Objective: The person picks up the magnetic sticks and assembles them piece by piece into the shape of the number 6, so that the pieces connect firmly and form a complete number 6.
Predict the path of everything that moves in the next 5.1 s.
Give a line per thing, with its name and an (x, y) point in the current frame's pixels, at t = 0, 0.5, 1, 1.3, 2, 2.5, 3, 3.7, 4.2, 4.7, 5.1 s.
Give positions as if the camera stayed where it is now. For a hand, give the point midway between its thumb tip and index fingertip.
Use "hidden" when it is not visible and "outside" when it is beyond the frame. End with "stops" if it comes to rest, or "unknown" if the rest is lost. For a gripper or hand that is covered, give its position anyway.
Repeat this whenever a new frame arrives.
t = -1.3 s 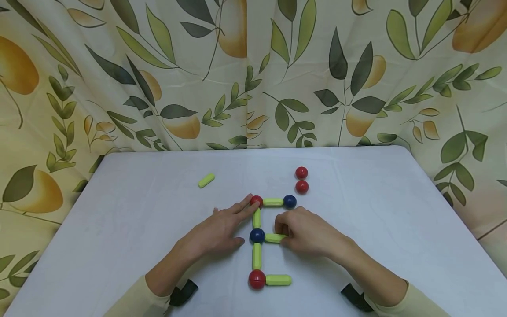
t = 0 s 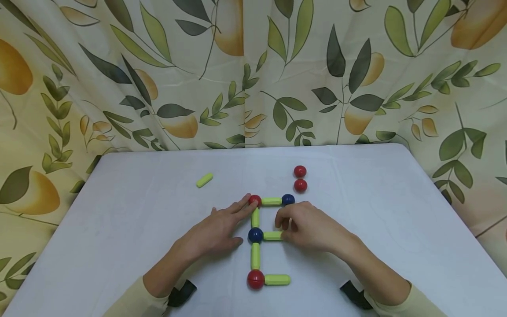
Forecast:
red magnetic ball: (300, 186) (300, 186) (301, 187) (304, 188) (310, 196) (309, 209) (301, 229) (294, 235) stops
right hand: (289, 232) (312, 195) (314, 188) (317, 189) (318, 196) (315, 209) (308, 229) (301, 235) (301, 235) (300, 236) (300, 224)

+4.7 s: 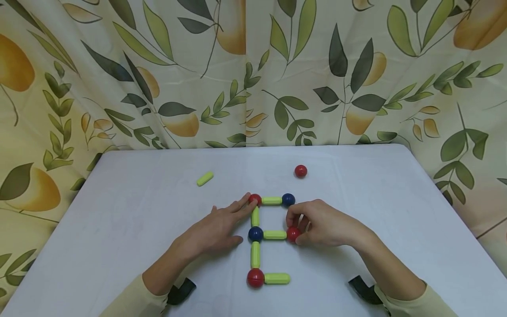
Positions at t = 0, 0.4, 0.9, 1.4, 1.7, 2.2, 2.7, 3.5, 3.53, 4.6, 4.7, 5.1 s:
lime green magnetic stick: (205, 179) (205, 179) (205, 179) (205, 179) (205, 179) (205, 179) (212, 181) (217, 176) (217, 176) (257, 198) (263, 206) (290, 240)
right hand: (300, 235) (301, 223) (291, 192) (261, 171) (244, 172) (225, 174) (225, 178) (229, 175) (230, 175) (269, 201) (276, 209) (302, 243)

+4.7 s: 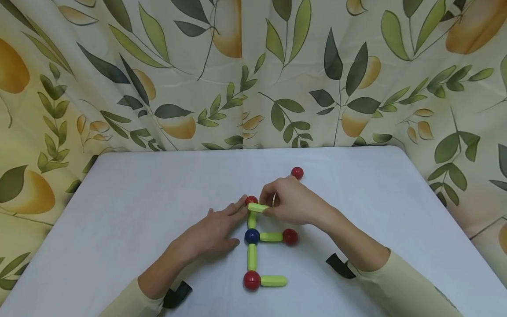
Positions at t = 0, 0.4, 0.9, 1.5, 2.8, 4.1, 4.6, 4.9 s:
lime green magnetic stick: (259, 208) (285, 242) (302, 264) (303, 266) (296, 264) (294, 260) stops
right hand: (272, 211) (298, 244) (318, 263) (311, 264) (304, 266) (303, 260) stops

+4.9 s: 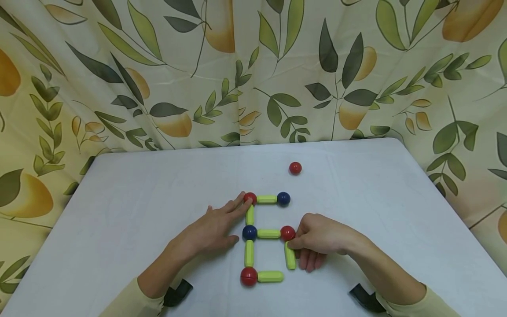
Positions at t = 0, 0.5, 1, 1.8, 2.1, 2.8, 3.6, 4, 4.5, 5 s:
red magnetic ball: (295, 168) (295, 168) (295, 168) (278, 147) (279, 149) (283, 150) (290, 164) (294, 177) (300, 212) (298, 250)
right hand: (301, 254) (305, 233) (306, 175) (283, 151) (286, 152) (291, 151) (297, 162) (302, 176) (306, 213) (303, 253)

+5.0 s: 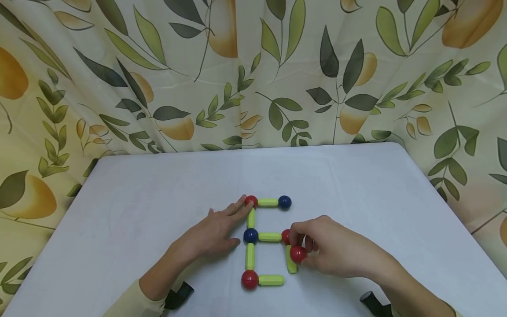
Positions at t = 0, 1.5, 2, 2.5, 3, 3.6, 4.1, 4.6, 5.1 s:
red magnetic ball: (299, 254) (292, 279) (293, 280) (293, 280) (293, 280) (293, 280) (293, 280) (292, 275) hidden
right hand: (303, 257) (297, 278) (297, 258) (297, 257) (295, 259) (296, 256) (294, 257) (293, 253) unknown

